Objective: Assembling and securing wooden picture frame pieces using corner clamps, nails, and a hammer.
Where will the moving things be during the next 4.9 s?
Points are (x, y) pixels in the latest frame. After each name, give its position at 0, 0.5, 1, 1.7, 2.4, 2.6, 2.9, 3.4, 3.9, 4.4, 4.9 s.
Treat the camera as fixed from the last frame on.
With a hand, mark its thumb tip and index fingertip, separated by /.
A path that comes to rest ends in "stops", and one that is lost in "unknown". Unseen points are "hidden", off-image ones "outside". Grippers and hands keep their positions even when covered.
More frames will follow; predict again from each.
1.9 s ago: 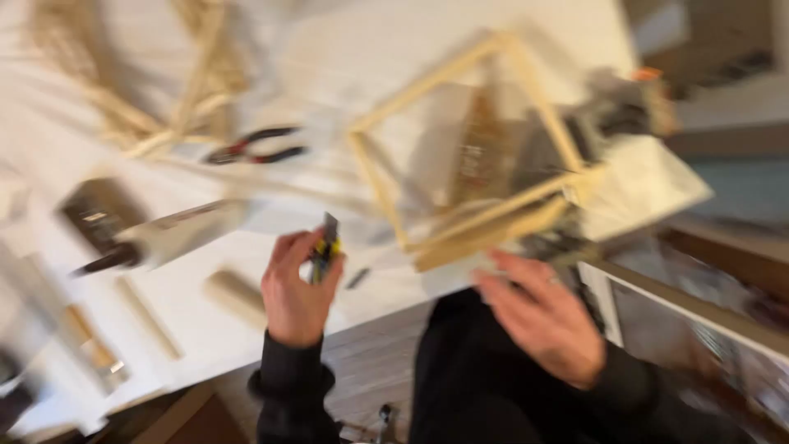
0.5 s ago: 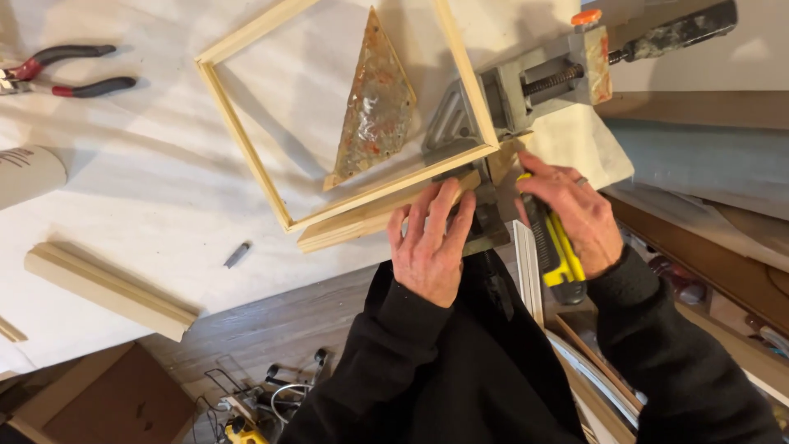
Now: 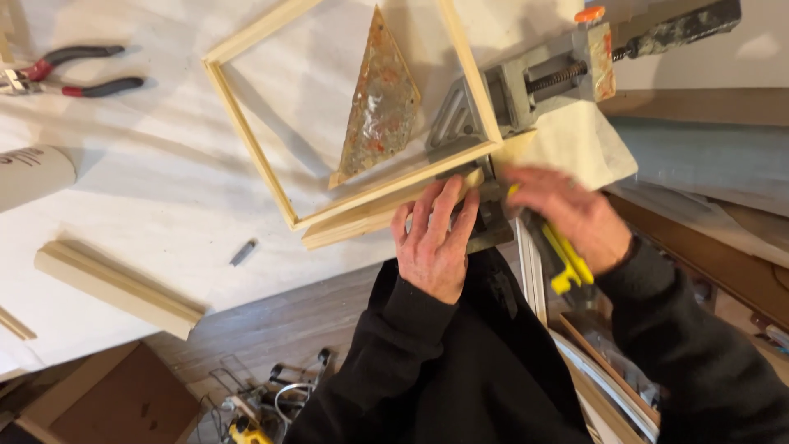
yellow and black utility knife: (557, 250) (555, 251) (585, 237) (578, 226) (646, 231) (610, 276) (487, 318) (141, 234) (98, 208) stops
left hand: (457, 230)/(472, 193) (465, 228)/(473, 193) (453, 234)/(471, 194) (456, 227)/(467, 193) (459, 228)/(459, 195) (496, 290)/(483, 257) (396, 320)/(392, 322) (165, 409)/(194, 421) (245, 287)/(257, 255) (265, 199)/(252, 170) (280, 192)/(269, 168)
right hand: (537, 215)/(515, 196) (529, 229)/(511, 205) (542, 211)/(532, 188) (534, 199)/(533, 172) (571, 224)/(570, 201) (577, 268)/(561, 237) (477, 299)/(464, 265) (186, 240)/(156, 213) (364, 74)/(367, 46) (460, 36)/(471, 14) (465, 49)/(479, 36)

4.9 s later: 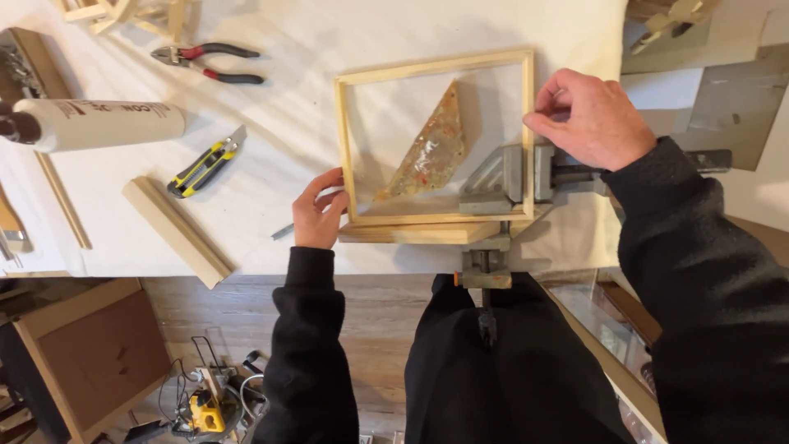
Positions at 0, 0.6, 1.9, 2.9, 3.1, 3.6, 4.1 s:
rectangular wooden picture frame: (438, 141) (440, 131) (434, 114) stops
paint-stained triangular block: (430, 153) (452, 147) (496, 164) (483, 177) (487, 178) (486, 158) (505, 145)
thick wooden bar with mitred end: (419, 233) (419, 233) (419, 233) (414, 229) (416, 229) (420, 219) (473, 206)
left hand: (345, 193)/(341, 171) (404, 191)/(406, 171) (451, 212)/(441, 178) (395, 242)/(412, 207) (395, 240)/(414, 206) (407, 236)/(429, 220) (496, 223)/(504, 204)
right hand: (531, 121)/(545, 114) (536, 119)/(547, 89) (537, 155)/(523, 79) (524, 190)/(461, 116) (524, 195)/(456, 119) (509, 177)/(481, 78) (542, 169)/(569, 98)

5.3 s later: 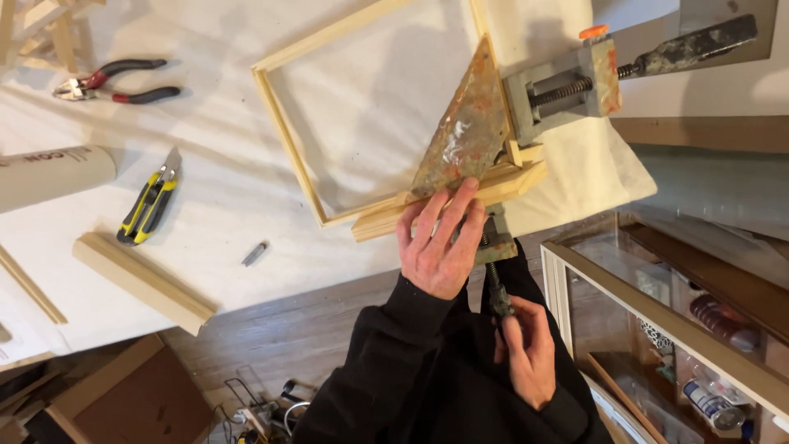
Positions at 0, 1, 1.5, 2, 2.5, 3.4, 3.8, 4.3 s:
thick wooden bar with mitred end: (449, 202) (447, 204) (430, 202) (445, 179) (444, 171) stops
black clamp screw handle: (697, 46) (697, 46) (697, 46) (697, 46) (697, 46) outside outside outside
left hand: (474, 210)/(476, 202) (480, 210)/(475, 199) (510, 209)/(525, 148) (502, 179)/(504, 117) (507, 182)/(508, 114) (501, 172)/(505, 103) (501, 171)/(501, 104) (504, 176)/(506, 108)
right hand: (520, 312)/(500, 302) (524, 302)/(489, 304) outside outside outside (696, 3)/(680, 6) (703, 1)/outside outside/(662, 16)

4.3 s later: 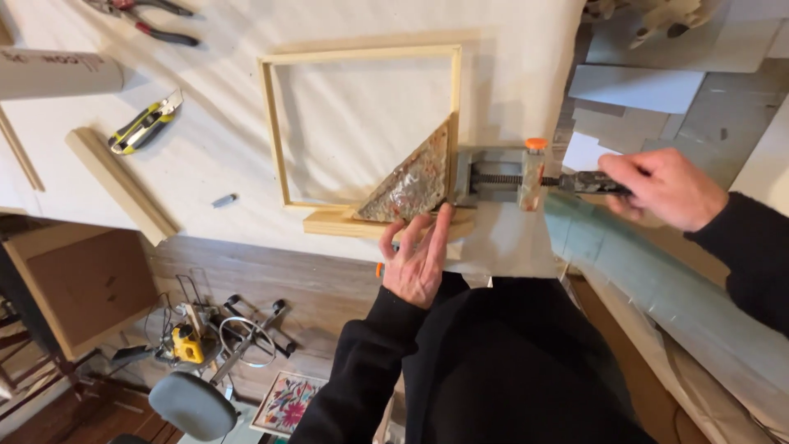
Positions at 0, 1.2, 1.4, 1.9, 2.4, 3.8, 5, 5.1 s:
rectangular wooden picture frame: (362, 130) (362, 130) (362, 130) (362, 130) (395, 120) (403, 118) (403, 111) (404, 112)
thick wooden bar with mitred end: (388, 227) (375, 228) (374, 225) (373, 216) (404, 213) (392, 205) (384, 203) (384, 203)
black clamp screw handle: (607, 183) (586, 177) (586, 177) (586, 177) (586, 177) hidden hidden hidden
left hand: (433, 246)/(443, 207) (428, 241)/(438, 212) (431, 243)/(443, 208) (429, 226)/(442, 198) (349, 187)/(364, 171) (358, 185)/(373, 178) (357, 179)/(367, 174) (356, 180)/(364, 176)
right hand: (610, 177)/(597, 177) (540, 217)/(575, 173) (454, 310)/(440, 302) (405, 295)/(424, 293) (392, 238)/(453, 223) (409, 230)/(449, 216) (473, 205)/(476, 200) (468, 204)/(474, 199)

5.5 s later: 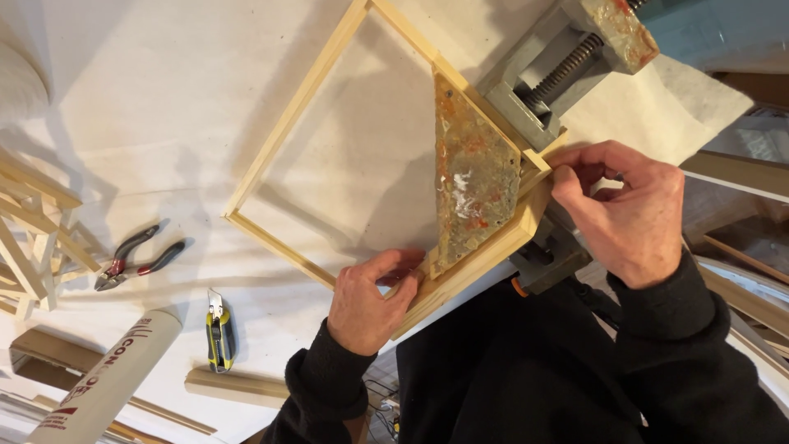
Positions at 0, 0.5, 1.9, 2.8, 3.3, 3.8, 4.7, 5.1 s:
rectangular wooden picture frame: (385, 166) (384, 164) (390, 172) (369, 171) (365, 172) (370, 169) (372, 171) (381, 168)
thick wooden bar with mitred end: (467, 265) (467, 265) (451, 258) (453, 257) (449, 260) (453, 261) (456, 270) (468, 266)
right hand: (562, 170)/(560, 160) (572, 214)/(557, 197) (579, 191)/(615, 166) (591, 207)/(622, 181) (585, 322)/(575, 288) (608, 291)/(632, 245) (546, 187)/(555, 171) (553, 210)/(556, 180)

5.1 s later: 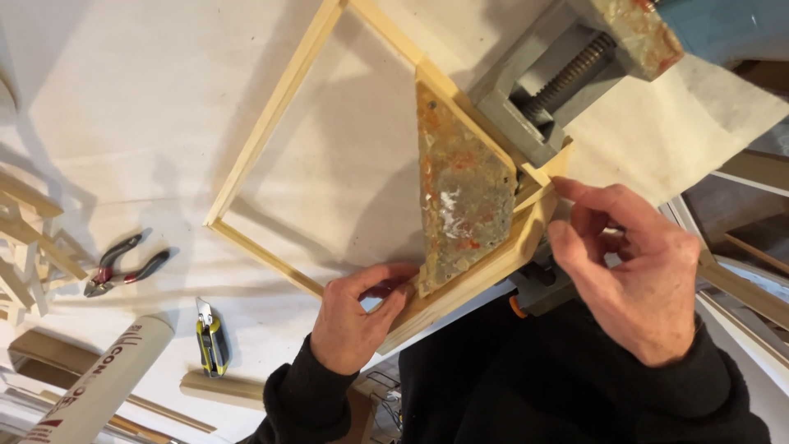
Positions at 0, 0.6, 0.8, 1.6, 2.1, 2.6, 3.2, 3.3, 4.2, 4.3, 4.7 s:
rectangular wooden picture frame: (372, 179) (396, 182) (396, 184) (396, 169) (397, 171) (374, 178) (373, 176) (373, 177) (380, 174) (387, 171) (395, 201)
thick wooden bar with mitred end: (469, 277) (444, 281) (443, 282) (471, 278) (474, 276) (463, 274) (465, 273) (465, 272) (469, 269) (480, 266) (505, 308)
black clamp screw handle: (628, 328) (628, 328) (628, 328) (628, 328) (628, 328) (622, 330) (624, 335) (623, 334) (617, 324) (655, 351) (655, 351)
left hand: (405, 287)/(411, 269) (385, 311)/(389, 294) (387, 310)/(389, 290) (406, 297)/(410, 277) (407, 297)/(411, 276) (402, 295)/(406, 274) (406, 292)/(410, 273) (405, 293)/(411, 273) (409, 289)/(414, 265) (415, 284)/(422, 261) (435, 336)/(410, 305)
right hand: (556, 225)/(561, 191) (581, 194)/(606, 166) (565, 200)/(579, 174) (577, 183)/(594, 166) (585, 172)/(598, 149) (600, 352)/(625, 315) (604, 341)/(616, 302) (612, 336)/(607, 302) (626, 314)/(592, 306) (655, 304)/(635, 279) (625, 179)/(694, 183)

